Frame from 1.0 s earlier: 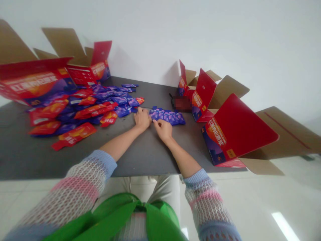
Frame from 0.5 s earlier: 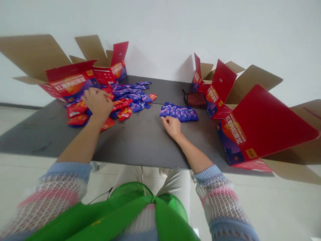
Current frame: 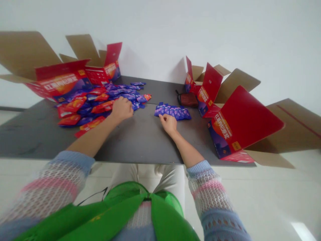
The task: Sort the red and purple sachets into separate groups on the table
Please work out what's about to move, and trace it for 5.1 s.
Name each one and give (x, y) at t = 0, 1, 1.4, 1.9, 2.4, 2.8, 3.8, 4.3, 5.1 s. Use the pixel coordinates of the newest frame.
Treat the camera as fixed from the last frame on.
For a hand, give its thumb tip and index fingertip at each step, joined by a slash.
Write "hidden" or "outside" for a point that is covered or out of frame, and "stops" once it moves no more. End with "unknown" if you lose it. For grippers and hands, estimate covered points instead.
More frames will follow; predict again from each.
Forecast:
purple sachet: (136, 105) (133, 106) (134, 111) (157, 106) (157, 104) (158, 105) (182, 112) (179, 113) (179, 112)
left hand: (130, 109)/(130, 106) (135, 106)/(126, 106) (132, 112)/(126, 110) (154, 116)/(154, 115) (158, 116)/(152, 111) (157, 117)/(152, 114) (146, 113)/(146, 109) (147, 115)/(149, 113) (147, 115)/(150, 114)
right hand: (160, 114)/(161, 121) (163, 114)/(163, 120) (159, 115)/(160, 121) (156, 118)/(161, 117) (159, 113)/(158, 112) (160, 113)/(160, 112) (183, 113)/(189, 112) (183, 112)/(185, 116) (186, 110)/(188, 112)

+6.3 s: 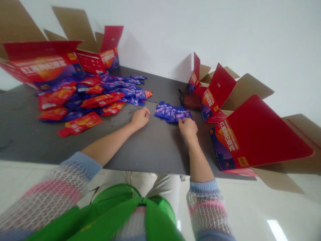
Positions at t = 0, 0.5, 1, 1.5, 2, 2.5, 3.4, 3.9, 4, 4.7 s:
purple sachet: (133, 102) (137, 102) (138, 105) (139, 109) (142, 112) (155, 116) (186, 115) stops
left hand: (146, 115)/(150, 114) (139, 105)/(136, 99) (145, 108)/(134, 98) (143, 113)/(136, 105) (136, 99)/(140, 105) (146, 110)/(147, 115) (148, 114)/(150, 112) (147, 115)/(150, 114) (147, 115)/(150, 114) (130, 101)/(124, 94)
right hand: (181, 120)/(181, 124) (184, 116)/(182, 119) (183, 115)/(181, 118) (184, 115)/(182, 117) (177, 113)/(175, 116) (152, 123)/(153, 121) (190, 114)/(195, 116) (190, 115)/(200, 120) (189, 115)/(199, 120) (200, 112)/(201, 121)

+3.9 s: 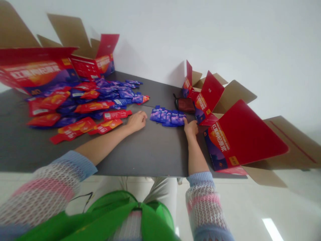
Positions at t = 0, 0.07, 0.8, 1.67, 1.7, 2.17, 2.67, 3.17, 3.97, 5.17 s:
purple sachet: (122, 102) (122, 102) (125, 101) (140, 105) (142, 106) (155, 118) (159, 120) (170, 113) (174, 118) (182, 119)
left hand: (143, 119)/(146, 118) (143, 119)/(146, 118) (126, 106)/(120, 98) (129, 104)/(132, 105) (131, 105)/(134, 107) (144, 115)/(146, 118) (155, 126)/(151, 125) (151, 125)/(152, 120) (144, 119)/(146, 118) (136, 103)/(128, 96)
right hand: (184, 118)/(194, 123) (184, 118)/(193, 123) (193, 115)/(195, 124) (178, 114)/(177, 117) (176, 115)/(174, 116) (151, 125)/(154, 124) (157, 121)/(159, 124) (175, 112)/(176, 120) (169, 118)/(174, 113) (164, 119)/(162, 121)

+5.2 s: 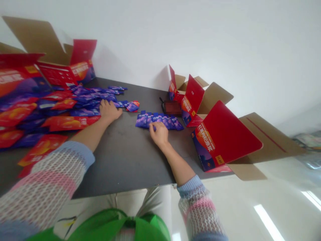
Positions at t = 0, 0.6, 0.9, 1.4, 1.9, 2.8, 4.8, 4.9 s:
purple sachet: (119, 104) (115, 99) (126, 103) (144, 110) (162, 118) (174, 122) stops
left hand: (121, 109)/(112, 103) (115, 109)/(113, 103) (128, 118)/(132, 114) (143, 135)/(147, 134) (138, 129)/(146, 126) (127, 123)/(132, 124) (128, 117)/(132, 117) (128, 117)/(131, 116)
right hand: (151, 124)/(149, 126) (148, 126)/(146, 128) (143, 127)/(142, 126) (145, 123)/(145, 132) (169, 116)/(162, 119) (181, 119)/(181, 122) unknown

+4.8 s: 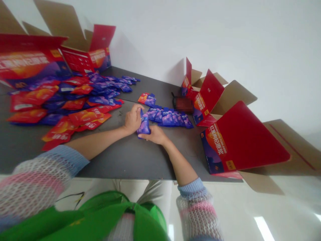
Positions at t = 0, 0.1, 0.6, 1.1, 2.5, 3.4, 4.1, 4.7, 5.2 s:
purple sachet: (144, 125) (142, 124) (146, 120) (184, 115) (186, 120) stops
purple sachet: (150, 100) (150, 100) (150, 100) (150, 100) (150, 100) (150, 100) (132, 94) (156, 128) (160, 129)
red sachet: (143, 98) (143, 98) (143, 98) (143, 98) (145, 96) (136, 90) (130, 91) (124, 92) (124, 92)
left hand: (139, 108)/(142, 108) (139, 108)/(142, 108) (136, 105)/(139, 106) (130, 104)/(131, 107) (147, 99)/(139, 94) (141, 97)/(138, 94) (129, 96)/(123, 95) (157, 133)/(156, 122) (160, 134)/(156, 139)

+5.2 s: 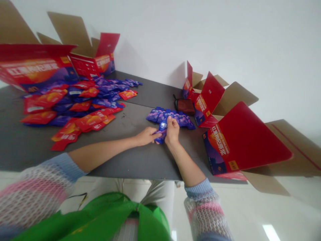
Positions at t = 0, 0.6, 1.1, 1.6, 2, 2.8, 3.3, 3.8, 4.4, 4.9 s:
purple sachet: (162, 129) (153, 129) (157, 127) (147, 115) (184, 112) (183, 118) (186, 123) (189, 126) stops
purple sachet: hidden hidden hidden hidden (105, 104) (105, 104) (105, 104) (105, 103) (106, 102) (121, 104)
left hand: (162, 135)/(158, 140) (161, 128)/(158, 136) (161, 134)/(158, 134) (159, 130)/(156, 123) (151, 122)/(151, 117) (148, 124)/(152, 123) (145, 119)/(147, 117) (104, 99)/(106, 96) (111, 105)/(109, 101) (123, 98)/(123, 101)
right hand: (169, 115)/(168, 123) (157, 120)/(158, 122) (167, 114)/(159, 122) (155, 121)/(157, 121) (198, 112)/(190, 121) (187, 120)/(188, 119) (190, 120)/(197, 117) (189, 119)/(189, 118) (189, 118)/(188, 117) (167, 116)/(167, 117)

